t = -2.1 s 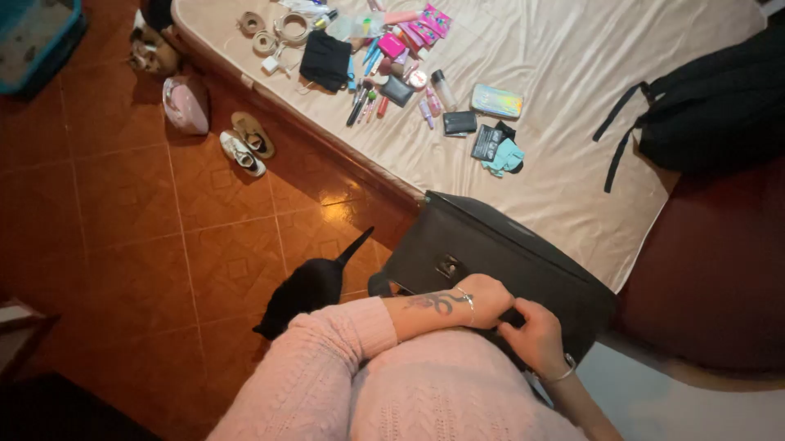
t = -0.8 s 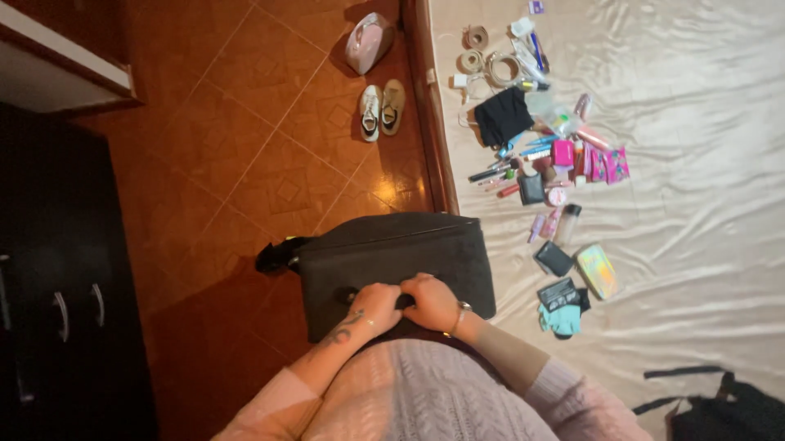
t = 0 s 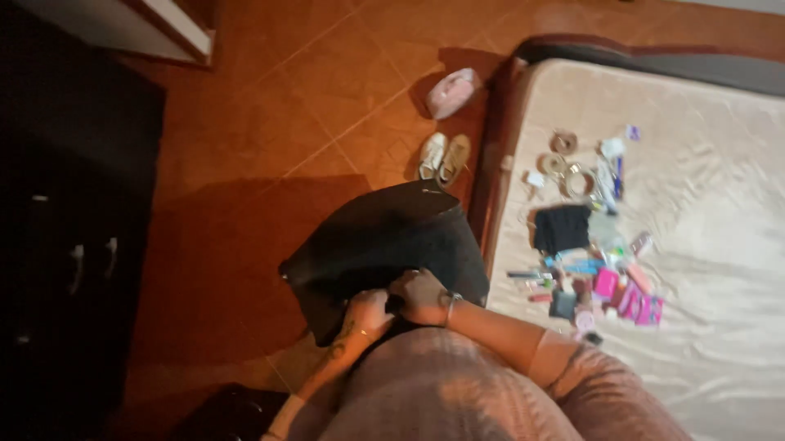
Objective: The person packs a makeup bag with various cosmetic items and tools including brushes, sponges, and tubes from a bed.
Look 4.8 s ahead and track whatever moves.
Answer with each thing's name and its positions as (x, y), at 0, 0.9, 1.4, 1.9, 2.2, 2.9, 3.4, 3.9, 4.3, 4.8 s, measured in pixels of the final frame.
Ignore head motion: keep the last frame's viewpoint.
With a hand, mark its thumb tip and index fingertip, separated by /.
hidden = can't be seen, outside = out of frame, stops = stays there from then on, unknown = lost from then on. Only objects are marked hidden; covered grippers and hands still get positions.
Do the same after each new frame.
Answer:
black suitcase: (383, 255) (326, 255) (335, 261) (324, 250) (325, 247) (323, 301) (289, 333) (201, 257) (283, 200) hidden
left hand: (391, 315)/(385, 299) (345, 297)/(344, 295) (361, 292)/(360, 291) (349, 287)/(350, 281) (351, 276)/(355, 277) (343, 278)/(342, 279) (316, 309)/(307, 313) (229, 246)/(212, 243) (328, 178)/(319, 163) (437, 45)/(449, 12)
right hand: (401, 314)/(394, 300) (353, 292)/(348, 287) (362, 285)/(358, 282) (352, 279)/(350, 278) (354, 276)/(356, 271) (335, 289)/(331, 284) (308, 326)/(303, 321) (235, 254)/(216, 245) (341, 186)/(333, 166) (483, 63)/(506, 33)

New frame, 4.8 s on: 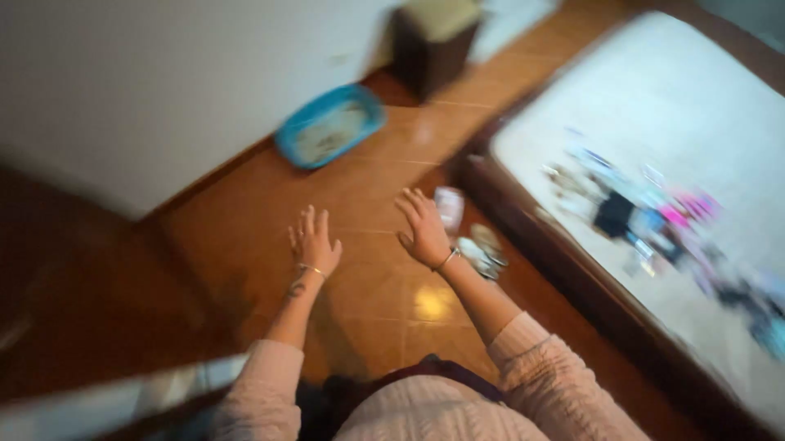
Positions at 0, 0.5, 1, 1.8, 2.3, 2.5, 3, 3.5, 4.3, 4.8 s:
left hand: (338, 242)/(324, 210) (453, 137)/(468, 100) (551, 140)/(580, 117) (625, 193)/(654, 172) (639, 189)/(664, 165) (652, 193)/(677, 170) (668, 184)/(688, 159) (648, 218)/(647, 189) (603, 226)/(595, 201) (587, 205)/(587, 182)
right hand: (398, 233)/(397, 200) (520, 191)/(550, 172) (601, 236)/(637, 238) (695, 312)/(730, 314) (719, 301)/(757, 300) (727, 296)/(770, 294) (758, 287)/outside (777, 293)/outside (696, 255)/(709, 231) (647, 252)/(662, 236)

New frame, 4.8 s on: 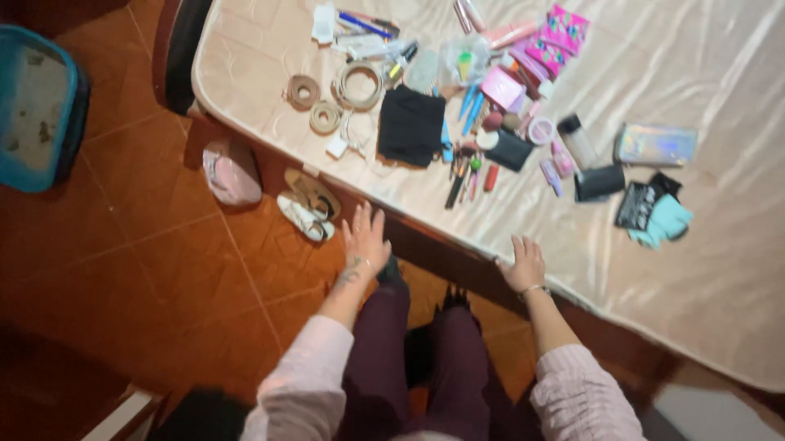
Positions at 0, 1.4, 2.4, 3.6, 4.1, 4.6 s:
folded black garment: (411, 125) (411, 125) (410, 104) (244, 39) stops
pink cat makeup bag: (231, 173) (231, 173) (231, 173) (210, 157) (221, 168) (156, 154)
left hand: (388, 245)/(378, 210) (434, 211)/(440, 188) (396, 102)/(383, 89) (254, 171)/(236, 165) (233, 173)/(210, 177) (201, 178)/(194, 182)
right hand: (499, 260)/(513, 232) (502, 219)/(529, 200) (508, 228)/(527, 209) unknown

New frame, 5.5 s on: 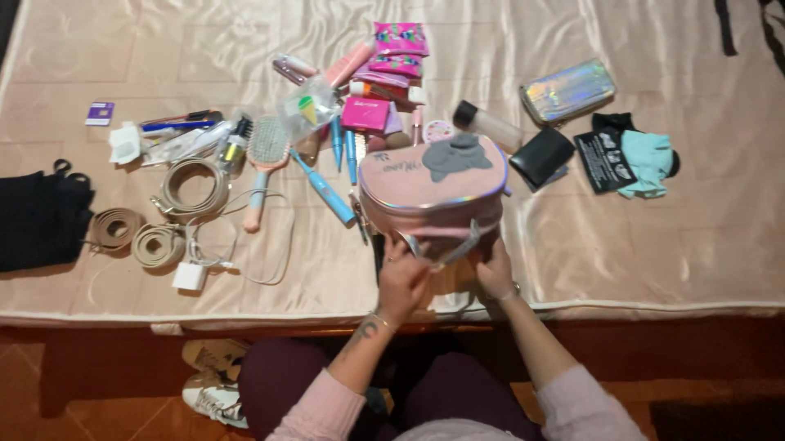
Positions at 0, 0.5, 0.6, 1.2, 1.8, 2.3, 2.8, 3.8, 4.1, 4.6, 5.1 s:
pink cat makeup bag: (433, 190) (479, 228) (480, 228) (481, 226) (481, 227) (486, 224) (481, 221) (453, 249) stops
left hand: (429, 269)/(429, 265) (456, 300)/(467, 286) (445, 287)/(447, 277) (414, 249)/(412, 246) (416, 265)/(418, 256) (418, 243)/(411, 233) (433, 239)/(422, 250) (415, 293)/(401, 298) (417, 292)/(395, 299) (475, 286)/(492, 254) (472, 293)/(489, 272)
right hand: (470, 259)/(481, 227) (544, 245)/(545, 230) (551, 241)/(558, 223) (425, 279)/(428, 259) (423, 260)/(406, 249) (419, 258)/(412, 260) (473, 286)/(472, 286) (518, 201)/(517, 197) (513, 196)/(516, 192) (513, 196)/(513, 193) (474, 179)/(470, 178)

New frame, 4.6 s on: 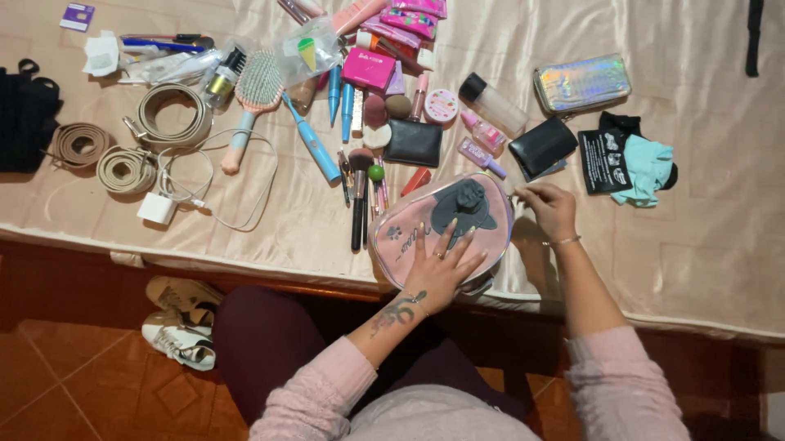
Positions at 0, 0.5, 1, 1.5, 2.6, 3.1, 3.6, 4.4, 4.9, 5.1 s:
pink cat makeup bag: (442, 235) (441, 235) (433, 216) (416, 225) (254, 200) (268, 208) (267, 191) (276, 179) (270, 188) (265, 192)
left hand: (460, 279)/(484, 251) (455, 287)/(477, 268) (349, 170)/(347, 158) (286, 166)/(296, 170) (211, 224)/(174, 218) (241, 252)/(205, 228) (263, 234)/(226, 226) (275, 233)/(239, 217) (273, 247)/(226, 237) (262, 247)/(210, 237)
right hand: (520, 193)/(520, 190) (483, 167)/(480, 165) (491, 232)/(509, 199) (502, 218)/(502, 204) (388, 133)/(388, 130) (385, 128)/(383, 124) (387, 125)/(385, 121) (388, 135)/(385, 129) (386, 131)/(385, 127) (388, 129)/(387, 123)

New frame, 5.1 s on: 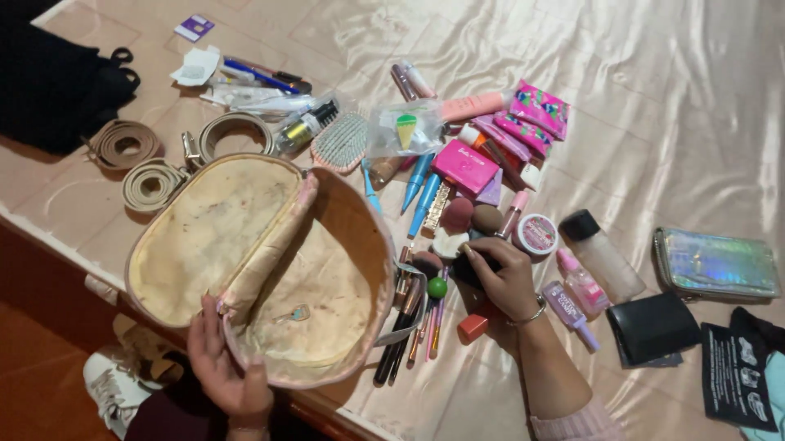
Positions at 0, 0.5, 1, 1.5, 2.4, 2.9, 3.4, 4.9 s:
pink cat makeup bag: (292, 276) (283, 281) (289, 278) (276, 277) (286, 274) (294, 286) (292, 267) (297, 266)
clear bottle with black cap: (601, 255) (601, 255) (601, 255) (569, 248) (386, 355) (360, 268) (365, 250) (369, 215)
left hand: (259, 354)/(195, 318) (251, 354)/(200, 327) (262, 350)/(219, 324) (246, 350)/(202, 322) (353, 345)/(364, 310) (322, 267)/(338, 238) (342, 231)/(343, 211) (353, 230)/(338, 205)
right hand: (471, 251)/(470, 243) (484, 243)/(484, 236) (481, 248)/(482, 239) (570, 271)/(601, 229) (409, 388)/(406, 341) (397, 336)/(394, 314) (400, 308)/(389, 296) (401, 298)/(395, 289)

